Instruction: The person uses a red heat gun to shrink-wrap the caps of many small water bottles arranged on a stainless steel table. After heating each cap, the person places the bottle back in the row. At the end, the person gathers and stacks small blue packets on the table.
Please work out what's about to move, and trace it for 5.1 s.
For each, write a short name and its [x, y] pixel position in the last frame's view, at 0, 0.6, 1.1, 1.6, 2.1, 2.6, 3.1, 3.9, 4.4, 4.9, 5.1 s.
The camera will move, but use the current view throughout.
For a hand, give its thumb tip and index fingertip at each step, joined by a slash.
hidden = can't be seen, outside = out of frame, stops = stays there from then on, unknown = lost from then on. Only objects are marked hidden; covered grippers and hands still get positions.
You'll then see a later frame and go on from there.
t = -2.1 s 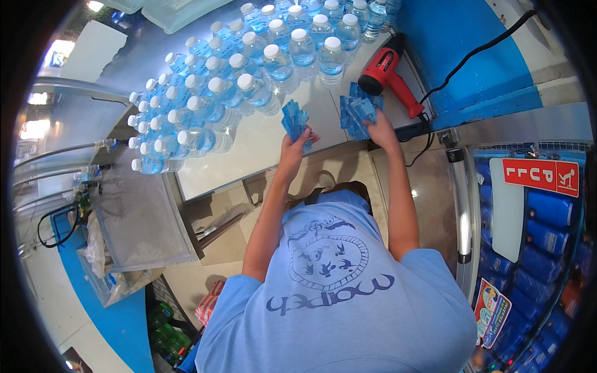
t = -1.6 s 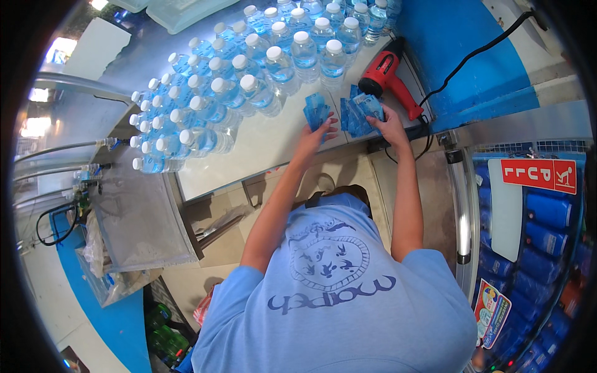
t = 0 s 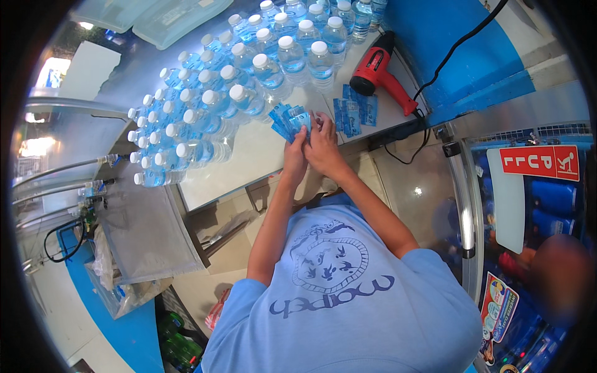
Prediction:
stack of blue packets: [291, 122] [298, 141] [300, 145] [299, 153] [297, 145] [274, 152] [264, 155] [259, 151] [270, 153] [270, 157] [264, 158]
loose bunch of blue packets: [354, 111] [354, 111] [354, 111] [354, 111] [354, 111] [294, 112] [283, 115] [307, 117] [285, 112] [275, 111] [285, 111]
left hand: [302, 127]/[309, 119] [304, 145]/[314, 137] [303, 148]/[315, 139] [305, 159]/[317, 154] [304, 149]/[316, 144] [279, 158]/[291, 153] [269, 160]/[282, 157] [266, 153]/[277, 154] [277, 157]/[287, 158] [277, 159]/[286, 161] [272, 161]/[282, 162]
right hand: [299, 140]/[314, 113] [307, 140]/[293, 110] [301, 144]/[289, 143] [299, 153]/[299, 160] [356, 107]/[378, 104] [338, 108]/[362, 105] [338, 112]/[357, 108] [371, 110]/[379, 110] [336, 121]/[354, 114] [332, 109]/[349, 102] [333, 115]/[347, 109]

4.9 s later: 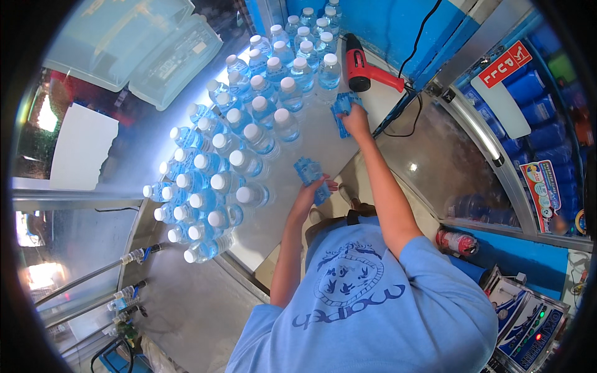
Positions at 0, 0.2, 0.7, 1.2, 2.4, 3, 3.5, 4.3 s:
stack of blue packets: [312, 179] [308, 182] [305, 186] [295, 193] [318, 137] [315, 120] [329, 136] [327, 145]
loose bunch of blue packets: [344, 110] [348, 109] [349, 107] [347, 109] [342, 111] [368, 103] [367, 110] hidden
left hand: [322, 176]/[328, 176] [319, 180]/[324, 179] [315, 184]/[321, 182] [305, 191]/[311, 188] [326, 139]/[324, 137] [324, 115]/[329, 117] [341, 135]/[340, 132] [335, 138]/[339, 138]
right hand: [339, 117]/[349, 105] [340, 122]/[349, 112] [337, 123]/[343, 110] [347, 107]/[364, 95] [338, 111]/[352, 106] [355, 105]/[357, 101] [343, 118]/[345, 112] [333, 148]/[334, 122]

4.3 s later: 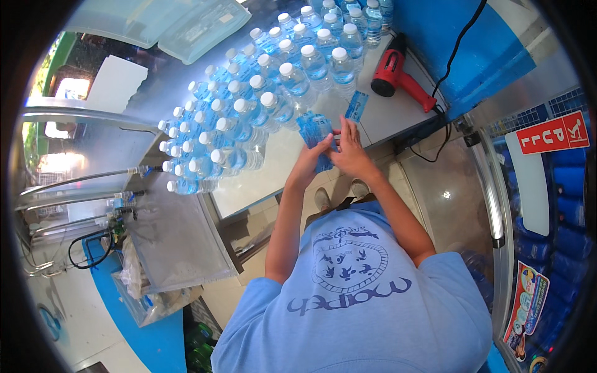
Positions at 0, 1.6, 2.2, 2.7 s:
stack of blue packets: [317, 137] [330, 150] [310, 137] [324, 143]
single blue packet: [356, 105] [356, 105] [354, 126] [325, 130]
left hand: [325, 133]/[335, 135] [333, 154]/[340, 146] [312, 129]/[326, 132] [315, 129]/[340, 136]
right hand: [323, 142]/[338, 117] [326, 147]/[312, 143] [352, 159]/[351, 136] [339, 153]/[337, 146]

